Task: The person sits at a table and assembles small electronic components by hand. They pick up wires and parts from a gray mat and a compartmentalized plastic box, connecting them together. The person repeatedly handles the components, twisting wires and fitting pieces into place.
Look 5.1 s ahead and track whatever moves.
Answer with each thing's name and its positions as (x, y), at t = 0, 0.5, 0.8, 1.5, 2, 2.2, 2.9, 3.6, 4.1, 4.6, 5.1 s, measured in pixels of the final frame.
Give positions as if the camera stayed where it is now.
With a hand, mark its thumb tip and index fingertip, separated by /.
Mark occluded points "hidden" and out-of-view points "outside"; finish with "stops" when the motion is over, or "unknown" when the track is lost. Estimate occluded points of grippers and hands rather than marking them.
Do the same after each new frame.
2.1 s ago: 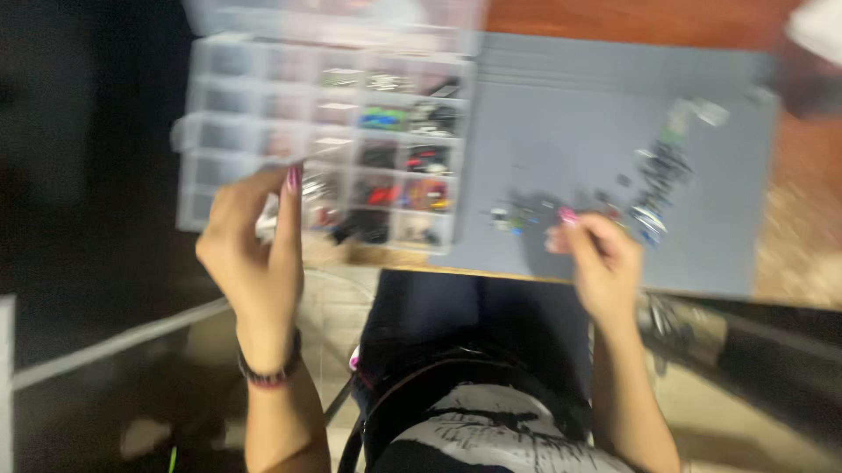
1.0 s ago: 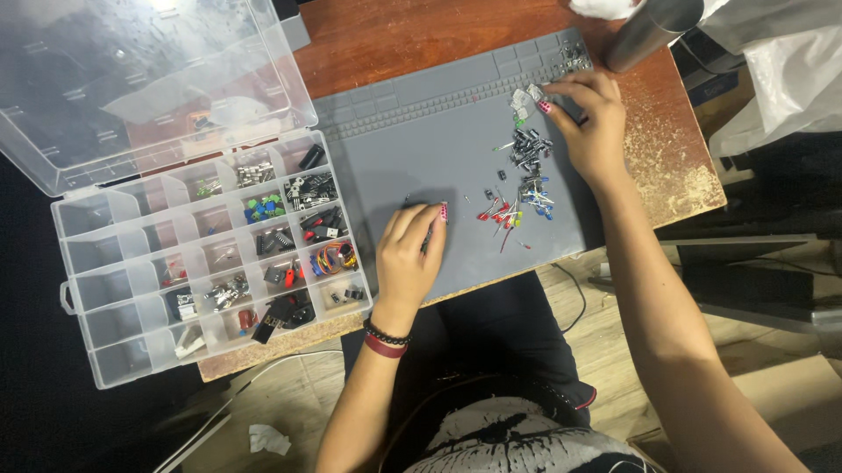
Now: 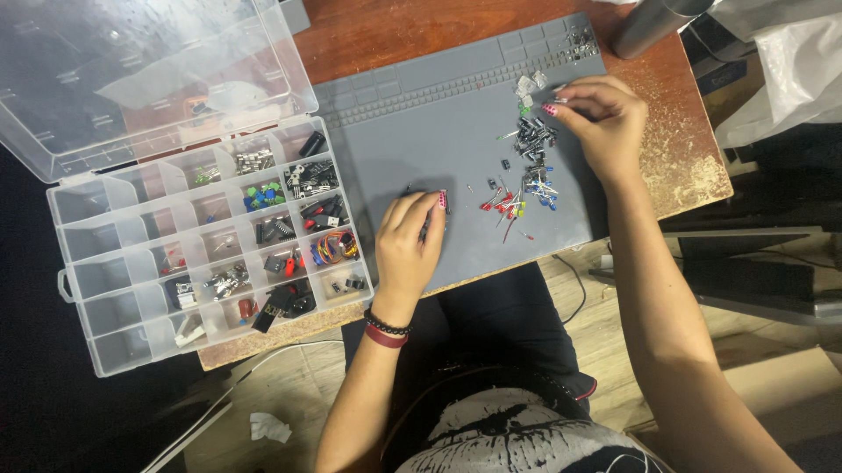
clear plastic RJ45 connector: (558, 101) (482, 173) (455, 193) (441, 204) (440, 210) (443, 207) (451, 206) (439, 201) (454, 189) (441, 205) (441, 221)
left hand: (435, 203)/(439, 196) (424, 237)/(422, 181) (433, 220)/(434, 177) (422, 205)/(419, 201) (443, 217)/(437, 205) (440, 218)/(439, 202) (451, 215)/(441, 201) (443, 215)/(396, 171) (423, 222)/(419, 197) (434, 222)/(435, 194) (439, 231)/(438, 211)
right hand: (548, 109)/(559, 94) (495, 165)/(507, 136) (464, 186)/(464, 163) (457, 196)/(448, 174) (438, 222)/(437, 209) (442, 216)/(443, 202) (442, 226)/(439, 189) (445, 200)/(444, 193) (467, 179)/(456, 189) (446, 204)/(429, 207) (445, 209)/(441, 225)

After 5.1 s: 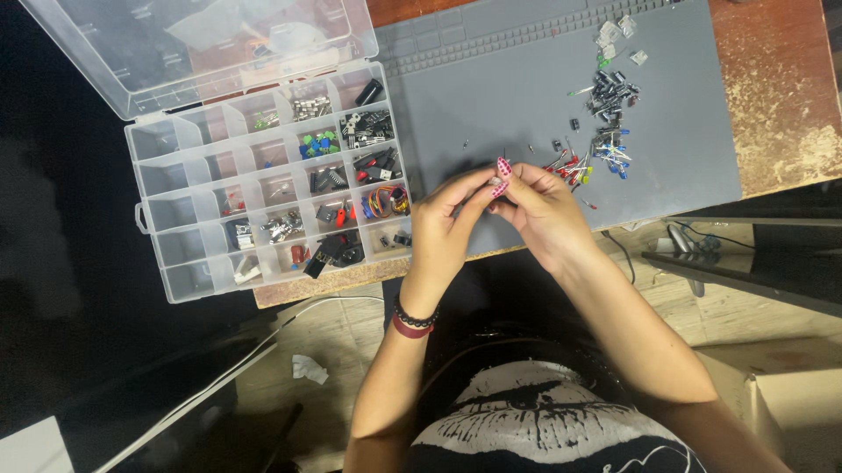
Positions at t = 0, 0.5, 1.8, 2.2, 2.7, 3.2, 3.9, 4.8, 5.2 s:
clear plastic RJ45 connector: (497, 180) (493, 177) (498, 162) (501, 175) (497, 182) (495, 169) (477, 184) (323, 232) (168, 291)
left hand: (494, 189)/(496, 167) (478, 184)/(479, 173) (470, 178)/(473, 144) (501, 188)/(501, 165) (501, 190)/(499, 171) (489, 180)/(489, 164) (472, 182)/(486, 171) (314, 253)/(310, 230) (153, 301)/(155, 295)
right hand: (502, 168)/(495, 185) (504, 168)/(506, 164) (512, 159)/(492, 167) (511, 164)/(483, 169) (501, 171)/(484, 177) (505, 167)/(487, 176) (485, 194)/(489, 167) (550, 192)/(575, 154) (543, 174)/(579, 173)

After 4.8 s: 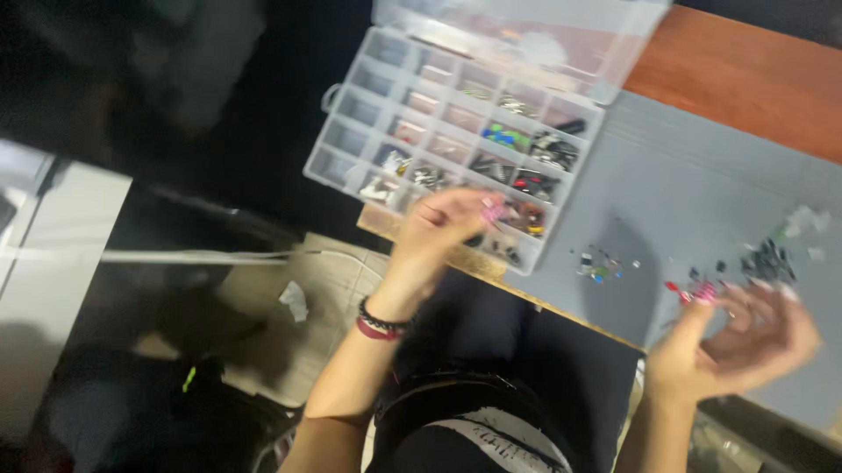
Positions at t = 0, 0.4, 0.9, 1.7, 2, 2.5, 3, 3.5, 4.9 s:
clear plastic RJ45 connector: (497, 205) (329, 161) (340, 169) (347, 165) stops
clear plastic RJ45 connector: (816, 254) (816, 254) (816, 254) (816, 254) (816, 254) (816, 257) outside (653, 247) (637, 252)
left hand: (493, 216)/(499, 197) (324, 159)/(328, 156) (338, 171)/(341, 173) (586, 240)/(593, 230) (663, 281)/(671, 275) (648, 264)/(655, 261) (645, 257)/(656, 249) (657, 254)/(698, 227) (646, 250)/(669, 226)
right hand: (713, 308)/(780, 293) (714, 290)/(758, 310) (722, 298)/(781, 298) (795, 312)/(830, 321) outside (825, 271)/(839, 248) outside (669, 255)/(673, 252) (659, 259)/(640, 251)

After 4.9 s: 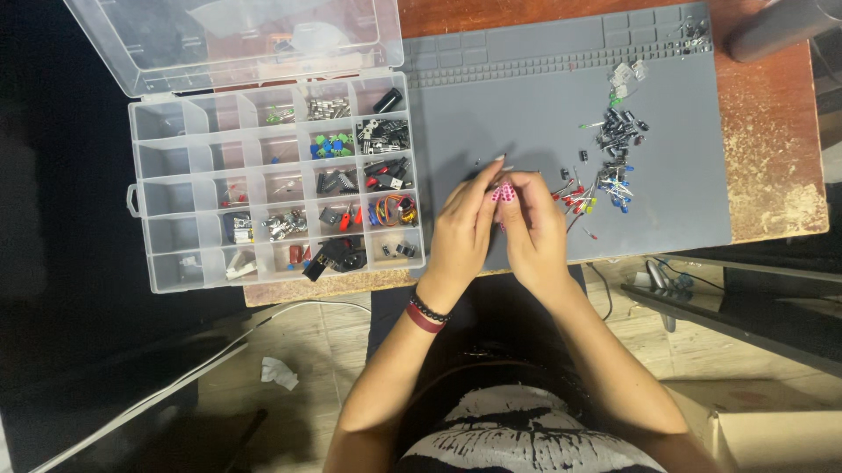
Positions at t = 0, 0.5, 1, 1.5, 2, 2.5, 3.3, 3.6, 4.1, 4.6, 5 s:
clear plastic RJ45 connector: (501, 185) (496, 187) (513, 192) (514, 196) (508, 212) (502, 221) (517, 207) (523, 197) (516, 200) (515, 212) (510, 207)
left hand: (494, 190)/(500, 158) (487, 194)/(502, 159) (509, 199)/(518, 174) (498, 192)/(488, 187) (514, 212)/(503, 206) (500, 212)/(507, 209) (510, 218)/(527, 187) (512, 214)/(527, 184) (502, 205)/(504, 191) (503, 212)/(511, 199) (497, 208)/(508, 197)
right hand: (511, 191)/(495, 191) (501, 190)/(495, 196) (518, 187)/(506, 201) (532, 195)/(514, 190) (499, 218)/(495, 196) (500, 219)/(500, 203) (528, 197)/(515, 221) (536, 194)/(503, 203) (530, 199)/(511, 239) (511, 216)/(514, 192) (512, 211)/(515, 197)

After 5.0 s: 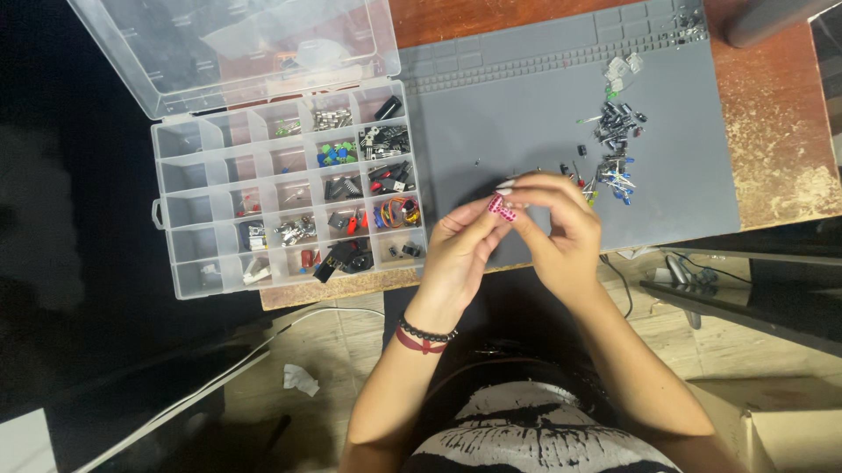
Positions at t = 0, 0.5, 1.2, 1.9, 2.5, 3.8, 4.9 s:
clear plastic RJ45 connector: (505, 204) (500, 199) (492, 219) (436, 229) (181, 289) (223, 283) (223, 283)
clear plastic RJ45 connector: (635, 63) (635, 63) (635, 63) (635, 63) (635, 63) (637, 62) (505, 188)
left hand: (495, 206)/(506, 195) (474, 217)/(474, 194) (487, 229)/(487, 207) (444, 236)/(437, 221) (190, 283)/(172, 278) (527, 206)/(526, 204) (507, 200)/(509, 181)
right hand: (507, 208)/(509, 194) (517, 187)/(504, 194) (498, 202)/(486, 217) (505, 202)/(492, 215) (515, 202)/(520, 219) (655, 72)/(661, 50) (507, 200)/(521, 181)

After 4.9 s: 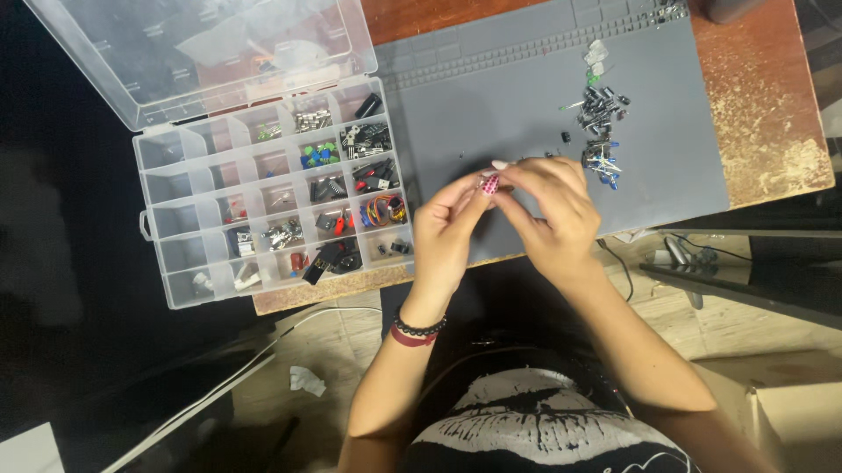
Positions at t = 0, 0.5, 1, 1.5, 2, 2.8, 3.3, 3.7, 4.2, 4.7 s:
clear plastic RJ45 connector: (489, 176) (494, 201) (503, 201) (518, 185) (516, 177) (506, 179) (516, 177) (519, 179) (510, 176) (517, 169)
left hand: (490, 188)/(492, 169) (485, 194)/(494, 179) (505, 205)/(497, 189) (493, 198)/(504, 184) (510, 195)/(511, 179) (502, 197)/(495, 163) (508, 191)/(510, 175) (516, 189)/(521, 170) (501, 178)/(507, 164) (505, 184)/(502, 159)
right hand: (490, 187)/(501, 167) (492, 218)/(502, 190) (493, 208)/(497, 187) (526, 177)/(527, 162) (520, 183)/(519, 172) (523, 179)/(512, 188) (525, 180)/(509, 192) (528, 177)/(510, 186) (520, 172)/(516, 161) (536, 170)/(517, 179)

